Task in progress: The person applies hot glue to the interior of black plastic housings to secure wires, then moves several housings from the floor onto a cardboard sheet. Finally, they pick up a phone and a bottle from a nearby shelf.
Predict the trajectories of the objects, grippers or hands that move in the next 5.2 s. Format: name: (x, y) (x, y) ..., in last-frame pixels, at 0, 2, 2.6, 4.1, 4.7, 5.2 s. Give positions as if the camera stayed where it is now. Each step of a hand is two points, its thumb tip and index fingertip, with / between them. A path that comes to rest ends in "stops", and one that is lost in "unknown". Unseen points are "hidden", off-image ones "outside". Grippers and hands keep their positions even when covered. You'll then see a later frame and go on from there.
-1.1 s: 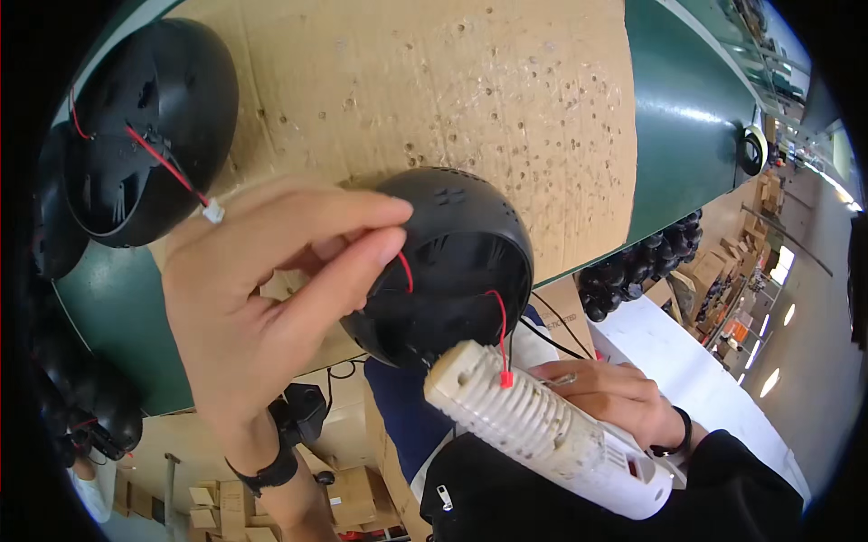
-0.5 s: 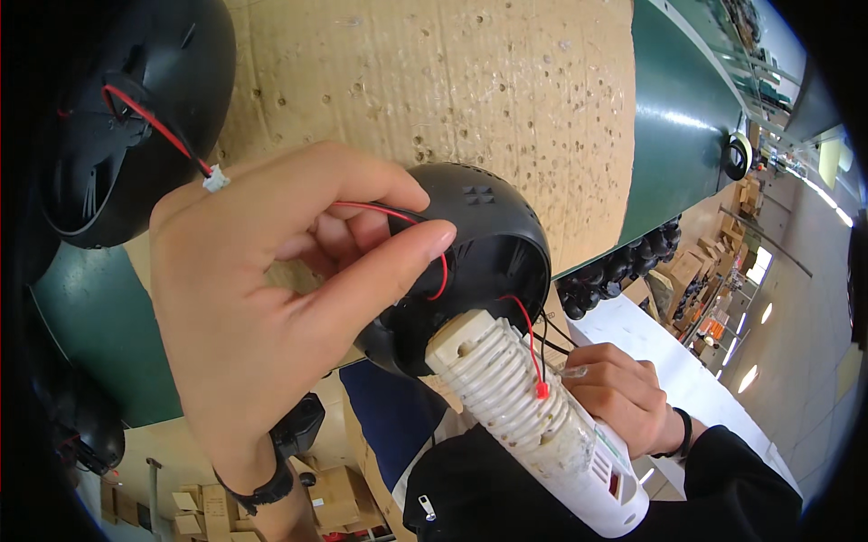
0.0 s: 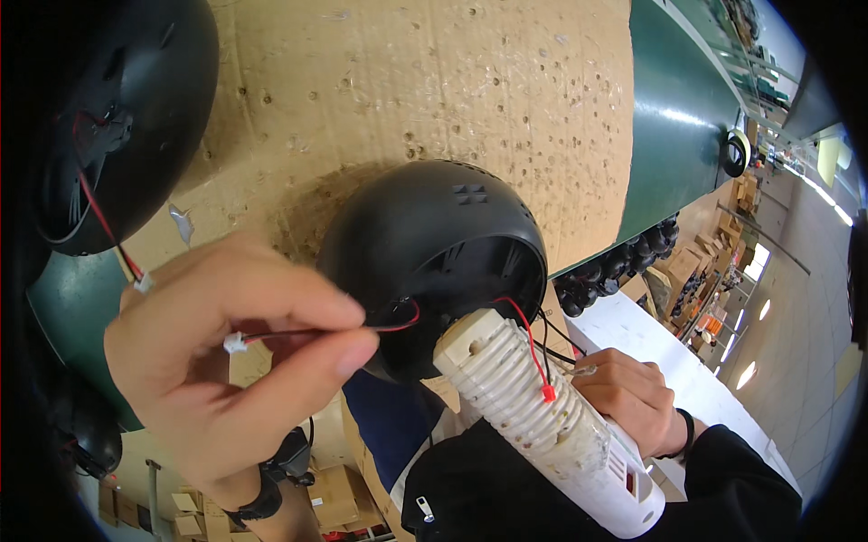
white hot glue gun: (553, 420) (572, 439) (584, 430) (670, 309) (628, 344) (620, 339)
left hand: (341, 342)/(318, 311) (483, 258)/(517, 241) (447, 400)/(456, 413) (142, 457)/(71, 394) unknown
right hand: (569, 421)/(575, 392) (600, 454)/(610, 420) (607, 445)/(619, 409) (650, 402)/(633, 342) (599, 413)/(594, 375) (592, 404)/(580, 365)

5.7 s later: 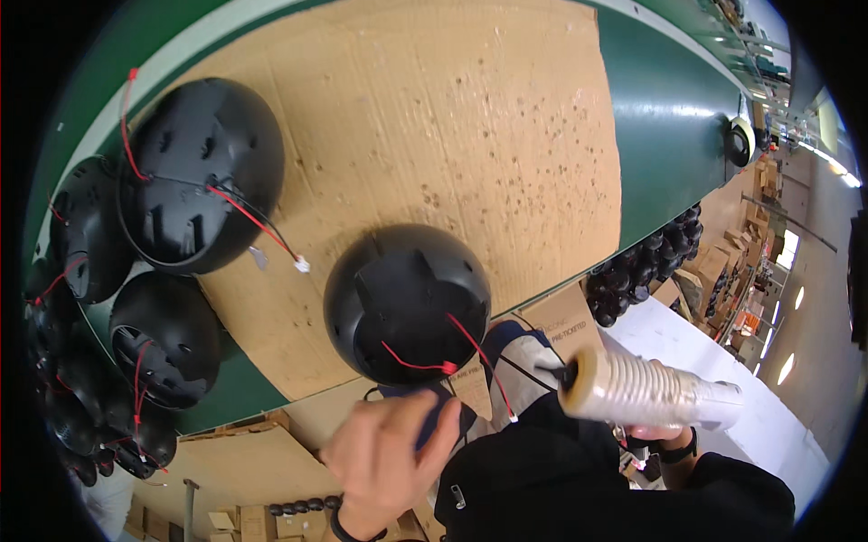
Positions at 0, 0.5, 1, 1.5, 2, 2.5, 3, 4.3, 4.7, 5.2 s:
white hot glue gun: (651, 393) (535, 445) (491, 443) (496, 442) (509, 440) (513, 452) (550, 438) (552, 420) (556, 416) (664, 414)
left hand: (439, 401)/(431, 381) (366, 329)/(356, 316) (369, 297)/(363, 273) (365, 296)/(359, 274) (337, 395)/(324, 366) (446, 322)/(458, 312) (472, 269)/(464, 258) (361, 322)/(363, 313) (354, 316)/(348, 288) (442, 382)/(381, 284)
right hand: (627, 429)/(606, 410) (566, 469)/(544, 437) (530, 464)/(535, 429) (533, 466)/(541, 431) (543, 461)/(550, 429) (565, 461)/(547, 434) (577, 458)/(576, 418) (575, 453)/(582, 420) (573, 449)/(579, 418) (650, 461)/(658, 410)

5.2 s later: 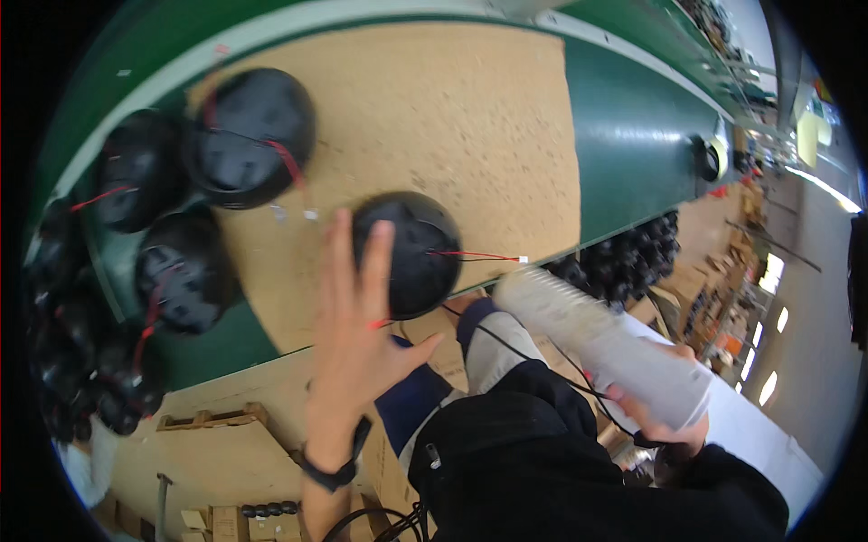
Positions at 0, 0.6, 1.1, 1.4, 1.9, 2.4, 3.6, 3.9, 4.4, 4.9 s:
white hot glue gun: (608, 346) (501, 136) (504, 147) stops
black plastic housing with wires: (186, 272) (186, 272) (202, 271) (246, 468) (357, 484) (305, 510) (250, 502) stops
black plastic housing with wires: (404, 255) (404, 255) (320, 219) (336, 237) (267, 444) (182, 501) (237, 501) stops
left hand: (420, 324)/(383, 221) (313, 315)/(200, 265) (256, 289)/(157, 265) (284, 471)/(216, 470) (359, 478)/(352, 487) (308, 504)/(311, 512) (244, 494)/(257, 502) (255, 496)/(268, 508) (263, 520)/(262, 517) (155, 479)/(153, 471)
right hand: (605, 403)/(606, 351) (529, 198)/(550, 138) (326, 279)/(309, 169) (354, 298)/(312, 192) (300, 480)/(217, 441) (199, 515)/(162, 504) (238, 498)/(236, 507) (239, 494)/(235, 501) (179, 480)/(180, 475) (192, 438)/(191, 431)

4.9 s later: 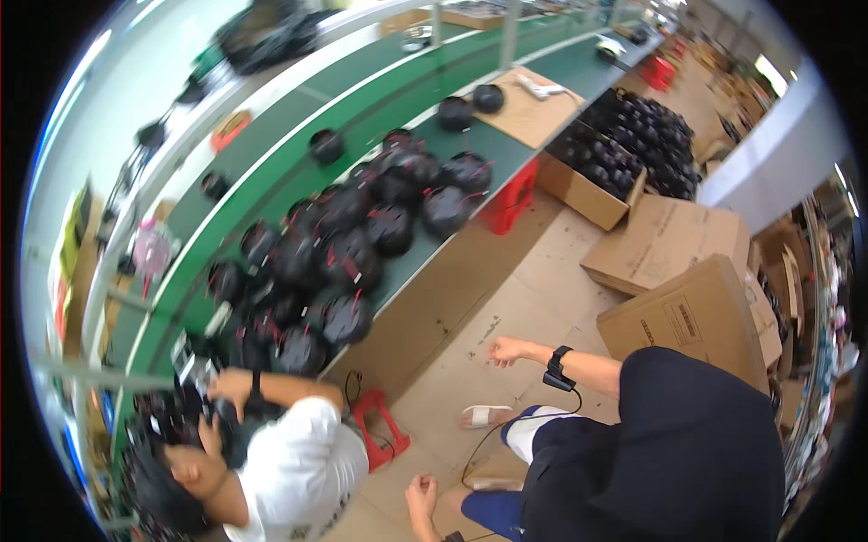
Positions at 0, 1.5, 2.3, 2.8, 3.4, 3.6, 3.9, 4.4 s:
black plastic housing with wires: (488, 98) (519, 108) (541, 112) (569, 208) (532, 457) outside outside outside
black plastic housing with wires: (454, 112) (454, 112) (513, 120) (591, 382) (664, 413) (649, 446) (633, 492) (586, 537)
left hand: (436, 480)/(431, 475) (479, 111)/(448, 96) (531, 126)/(484, 123) (590, 362)/(574, 402) (657, 409)/(668, 425) (643, 438)/(652, 454) (632, 481)/(630, 502) (578, 534)/(594, 537)
right hand: (495, 356)/(490, 359) (533, 129)/(507, 102) (550, 132)/(525, 104) (576, 214)/(540, 199) (526, 421)/(482, 446) (530, 503)/(496, 535) outside outside

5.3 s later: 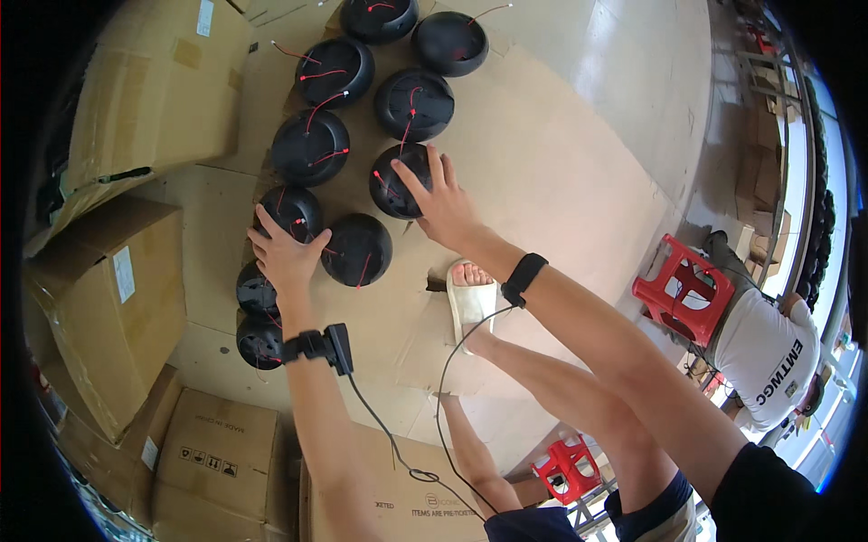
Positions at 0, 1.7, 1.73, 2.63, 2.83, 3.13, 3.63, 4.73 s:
black plastic housing with wires: (403, 180) (467, 338) (467, 338) hidden hidden hidden hidden hidden
black plastic housing with wires: (658, 484) (658, 484) (658, 484) (658, 484) (658, 484) (658, 484) (658, 484) (606, 526)
black plastic housing with wires: (289, 217) (334, 387) (334, 387) hidden hidden hidden hidden hidden
left hand: (317, 229)/(253, 208) (388, 488)/(385, 470) (378, 493)/(374, 475) (583, 492)/(586, 480) (606, 505)/(603, 500) (598, 528)/(594, 531) (640, 493)/(651, 487) (599, 531)/(608, 525)
right hand: (429, 216)/(397, 163) (687, 374)/(690, 348) (685, 397)/(687, 372) (517, 536)/(515, 529) (522, 529)/(522, 523) (534, 528)/(532, 521) (570, 537)/(571, 539) (570, 536)/(570, 535)

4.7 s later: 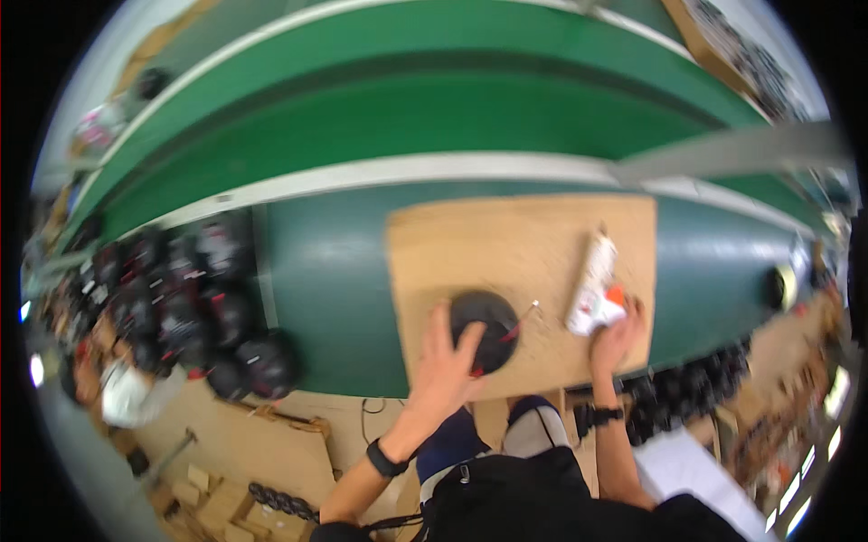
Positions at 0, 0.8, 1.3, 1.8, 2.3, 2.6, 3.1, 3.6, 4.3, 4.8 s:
white hot glue gun: (594, 287) (617, 343) (508, 383) (505, 384) (505, 390) (510, 385) (515, 384) (532, 385) stops
left hand: (486, 375)/(476, 325) (475, 328)/(473, 318) (487, 313)/(479, 313) (491, 313)/(485, 313) (486, 315)/(481, 314) (454, 340)/(448, 329) (488, 302)/(488, 289) (549, 309)/(540, 306) (531, 300)/(523, 297) (456, 341)/(454, 335)
right hand: (622, 318)/(630, 301) (629, 384)/(628, 358) (528, 438)/(535, 423) (528, 429)/(539, 417) (529, 437)/(543, 428) (529, 445)/(543, 433) (540, 433)/(549, 419) (554, 430)/(564, 417) stops

